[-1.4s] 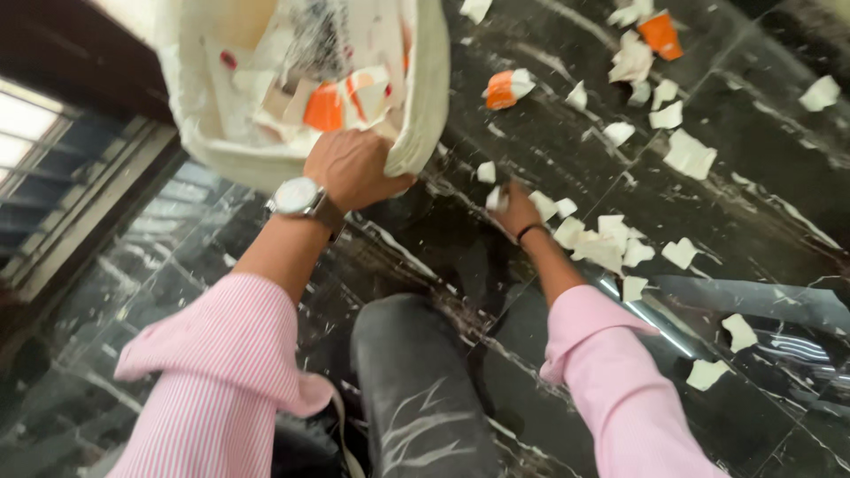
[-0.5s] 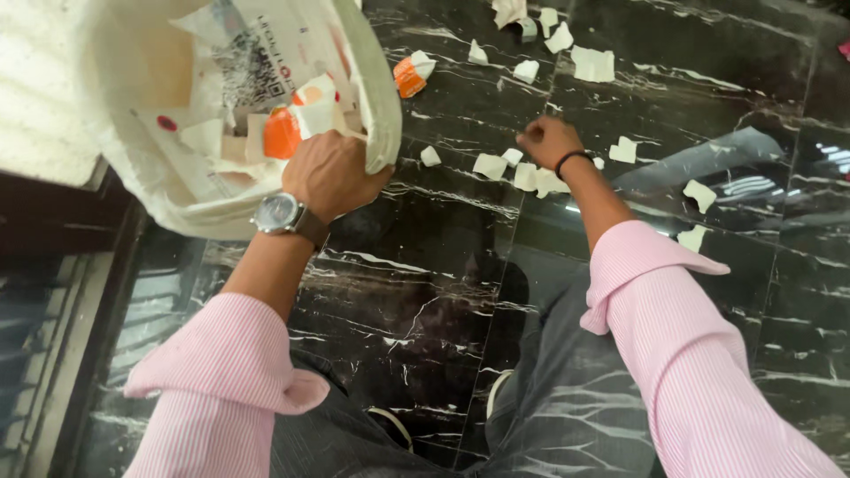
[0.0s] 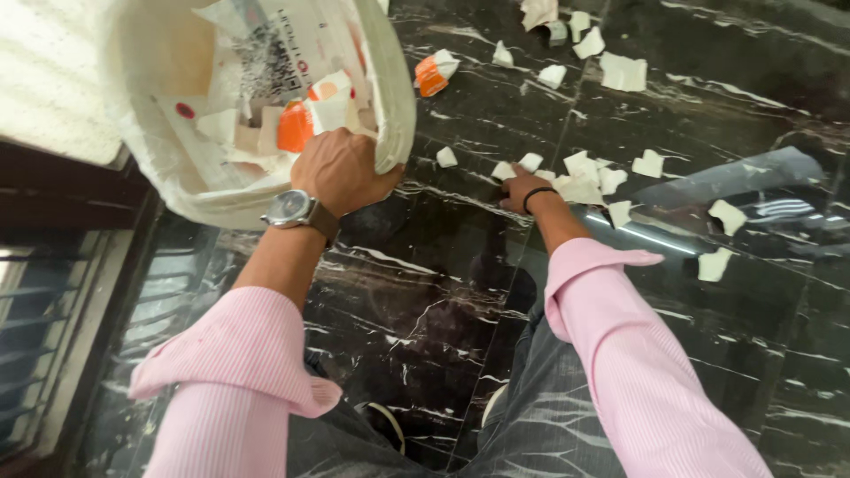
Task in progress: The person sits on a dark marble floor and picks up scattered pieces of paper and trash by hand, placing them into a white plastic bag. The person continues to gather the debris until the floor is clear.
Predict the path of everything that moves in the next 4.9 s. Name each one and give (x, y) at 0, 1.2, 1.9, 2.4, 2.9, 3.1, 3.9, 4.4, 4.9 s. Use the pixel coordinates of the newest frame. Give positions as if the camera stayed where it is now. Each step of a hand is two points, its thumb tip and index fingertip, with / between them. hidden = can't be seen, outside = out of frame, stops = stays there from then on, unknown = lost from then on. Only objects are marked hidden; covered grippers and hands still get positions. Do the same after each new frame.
bin lined with white plastic bag: (259, 86) (260, 86) (264, 91) (266, 91) (267, 101) (263, 106) (269, 101) stops
white paper scrap: (503, 171) hidden (327, 107) (285, 137) stops
torn white paper piece: (546, 178) (546, 178) (546, 178) (546, 178) (546, 178) (525, 179) (508, 66) (399, 50) (312, 125)
paper scrap with orange print: (579, 190) (579, 190) (579, 190) (579, 190) (579, 190) (579, 190) (489, 98) (307, 111) (307, 111)
left hand: (398, 166)/(371, 166) (407, 161)/(372, 155) (409, 163)/(379, 150) (410, 158)/(372, 154) (408, 160)/(369, 155) (406, 158)/(366, 156) (410, 158)/(370, 154) stops
right hand: (503, 203)/(505, 189) (509, 199)/(505, 196) (345, 115)/(355, 58) (563, 125)/(572, 124) (494, 211)/(500, 178) (503, 196)/(497, 180) (522, 84)/(522, 73) (419, 69)/(418, 60) (419, 78)/(414, 59)

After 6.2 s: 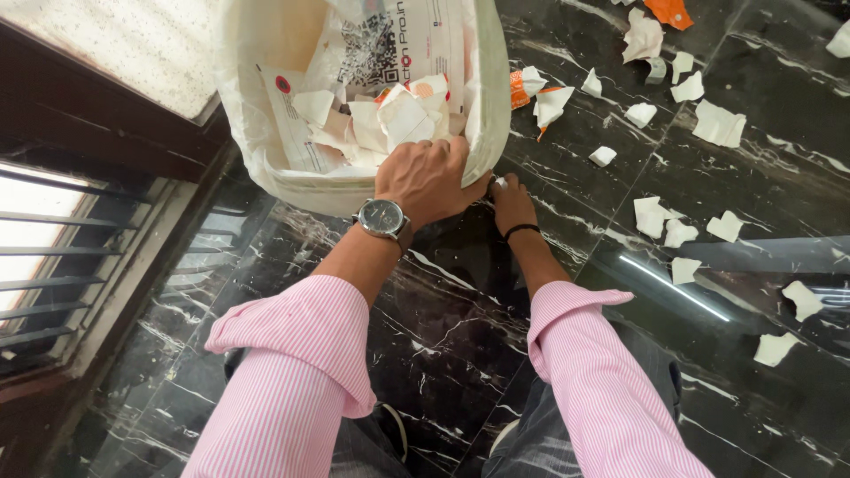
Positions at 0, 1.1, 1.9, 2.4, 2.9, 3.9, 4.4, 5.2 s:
white foam chunk: (501, 182) (455, 66) (455, 62) (492, 62) (374, 76) stops
left hand: (488, 174)/(448, 161) (471, 185)/(451, 170) (473, 185)/(451, 171) (477, 173)/(459, 165) (478, 178)/(473, 147) (470, 177)/(464, 143) (487, 160)/(446, 150) (485, 157)/(442, 153)
right hand: (500, 198)/(495, 188) (448, 100)/(483, 67) (449, 102)/(487, 69) (471, 115)/(527, 86) (409, 121)/(426, 91) (411, 120)/(427, 95) (643, 174)/(664, 169) (620, 240)/(631, 218)

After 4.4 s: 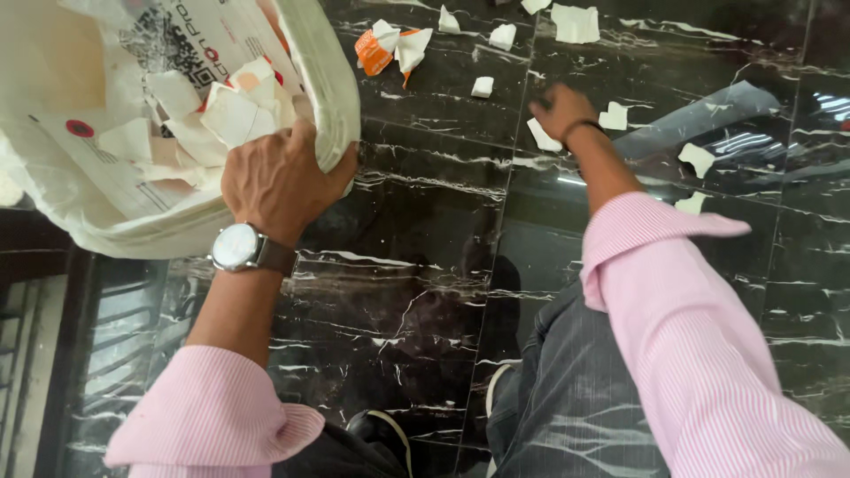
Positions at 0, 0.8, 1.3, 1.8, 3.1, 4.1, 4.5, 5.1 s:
bin lined with white plastic bag: (173, 100) (169, 91) (172, 87) (157, 103) (170, 90) (180, 93) (237, 84) (238, 89)
flat white paper scrap: hidden (535, 175) (449, 47) hidden (177, 88) stops
small angular paper scrap: (579, 194) (579, 194) (579, 194) hidden (554, 150) (268, 75) stops
long white paper cup scrap: (691, 204) (691, 204) (691, 204) (691, 204) (691, 204) (691, 204) (691, 204) (662, 147)
left hand: (355, 149)/(309, 152) (351, 146)/(305, 156) (357, 142)/(315, 152) (341, 120)/(295, 114) (353, 144)/(301, 148) (358, 141)/(307, 135) (355, 139)/(300, 113) (357, 143)/(302, 109)
right hand: (532, 111)/(550, 100) (534, 181)/(538, 155) (451, 62)/(466, 42) unknown

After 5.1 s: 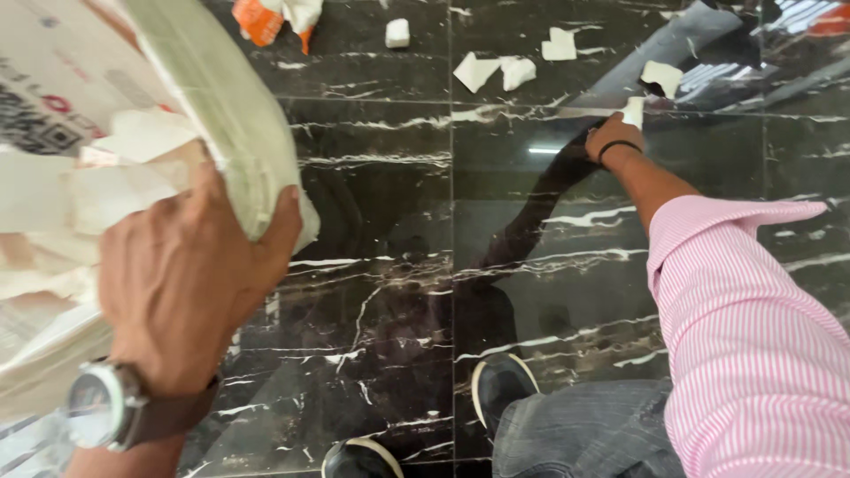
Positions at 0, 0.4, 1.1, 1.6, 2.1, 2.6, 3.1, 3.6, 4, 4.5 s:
bin lined with white plastic bag: (106, 173) (22, 190) outside outside outside outside outside outside stops
long white paper cup scrap: (634, 113) (421, 137) (237, 128) (13, 118) stops
pointed white paper scrap: (475, 72) (475, 72) (475, 72) (475, 72) (475, 72) (444, 97) (404, 198) (378, 144) (345, 76) (89, 85)
left hand: (287, 202)/(208, 170) (272, 191)/(203, 172) (261, 226)/(198, 198) (269, 227)/(198, 175) (256, 220)/(201, 225) (257, 218)/(200, 212) (255, 223)/(184, 168) (257, 222)/(190, 183) stops
right hand: (593, 130)/(615, 118) (455, 134)/(451, 117) (86, 81)/(110, 44) (377, 52)/(389, 35) (476, 107)/(475, 66) (436, 157)/(441, 120) (409, 209)/(389, 180) (404, 219)/(392, 204) (313, 86)/(305, 75) (84, 140)/(68, 59)

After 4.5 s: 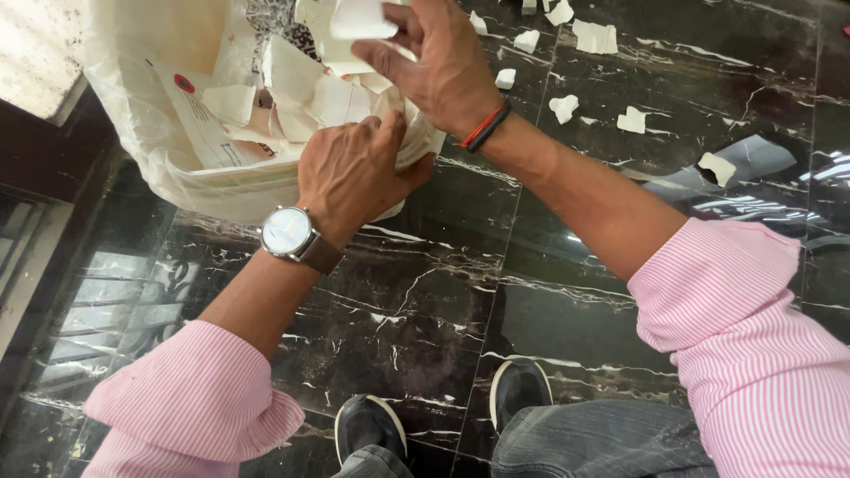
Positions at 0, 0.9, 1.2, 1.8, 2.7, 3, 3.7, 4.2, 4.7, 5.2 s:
bin lined with white plastic bag: (266, 77) (267, 74) (268, 61) (257, 60) (254, 70) (248, 70) (266, 71) (273, 69) (241, 74) (206, 68)
pointed white paper scrap: (363, 19) (341, 72) (341, 72) (341, 72) (341, 72) (341, 72) hidden hidden hidden hidden
crumpled white paper scrap: (563, 108) (563, 108) (575, 79) (550, 143) (327, 21) (327, 21) (327, 21) (327, 21) (327, 21) hidden
white scrap with orange edge: (454, 30) (454, 30) (454, 30) (454, 30) (454, 30) (454, 30) (454, 30) (454, 30) (482, 43) (495, 20)
torn orange paper cup: hidden hidden hidden hidden hidden hidden (467, 34) (467, 34) (467, 34) (434, 85)
left hand: (430, 157)/(392, 115) (426, 155)/(383, 144) (431, 150)/(387, 149) (435, 147)/(392, 142) (428, 155)/(384, 121) (427, 151)/(389, 114) (411, 138)/(365, 113) (370, 111)/(315, 126) (405, 132)/(355, 128) (394, 132)/(348, 129)
right hand: (366, 50)/outside (579, 103)/(603, 69) (563, 126)/(585, 83) (545, 156)/(553, 133) (409, 13)/outside (526, 73)/(540, 63) (536, 165)/(545, 154) (523, 140)/(528, 137) (448, 106)/(468, 71) (486, 74)/(511, 31)

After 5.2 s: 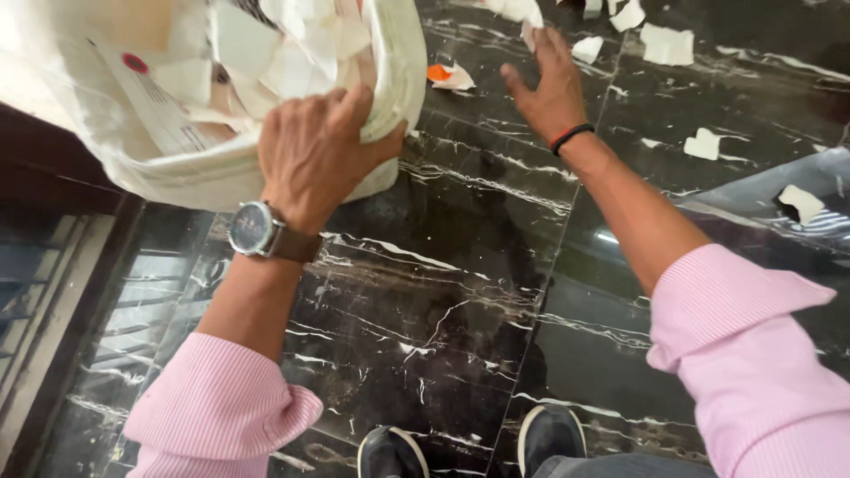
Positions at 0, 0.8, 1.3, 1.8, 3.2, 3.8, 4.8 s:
bin lined with white plastic bag: (226, 60) (239, 55) (227, 67) outside outside outside outside
white scrap with orange edge: (518, 12) (294, 46) stops
torn orange paper cup: (449, 77) hidden hidden outside stops
curved white paper cup scrap: (801, 202) (801, 202) (801, 202) (801, 202) hidden (766, 206) (700, 161)
left hand: (404, 122)/(359, 119) (408, 126)/(370, 88) (393, 117)/(349, 91) (417, 111)/(377, 91) (452, 116)/(427, 88) (380, 84)/(343, 71) (415, 103)/(373, 88)
right hand: (506, 67)/(533, 23) (419, 9)/outside (543, 67)/(550, 70) (545, 108)/(552, 101) (675, 161)/(672, 151) (718, 207)/(733, 204) (688, 169)/(697, 169)

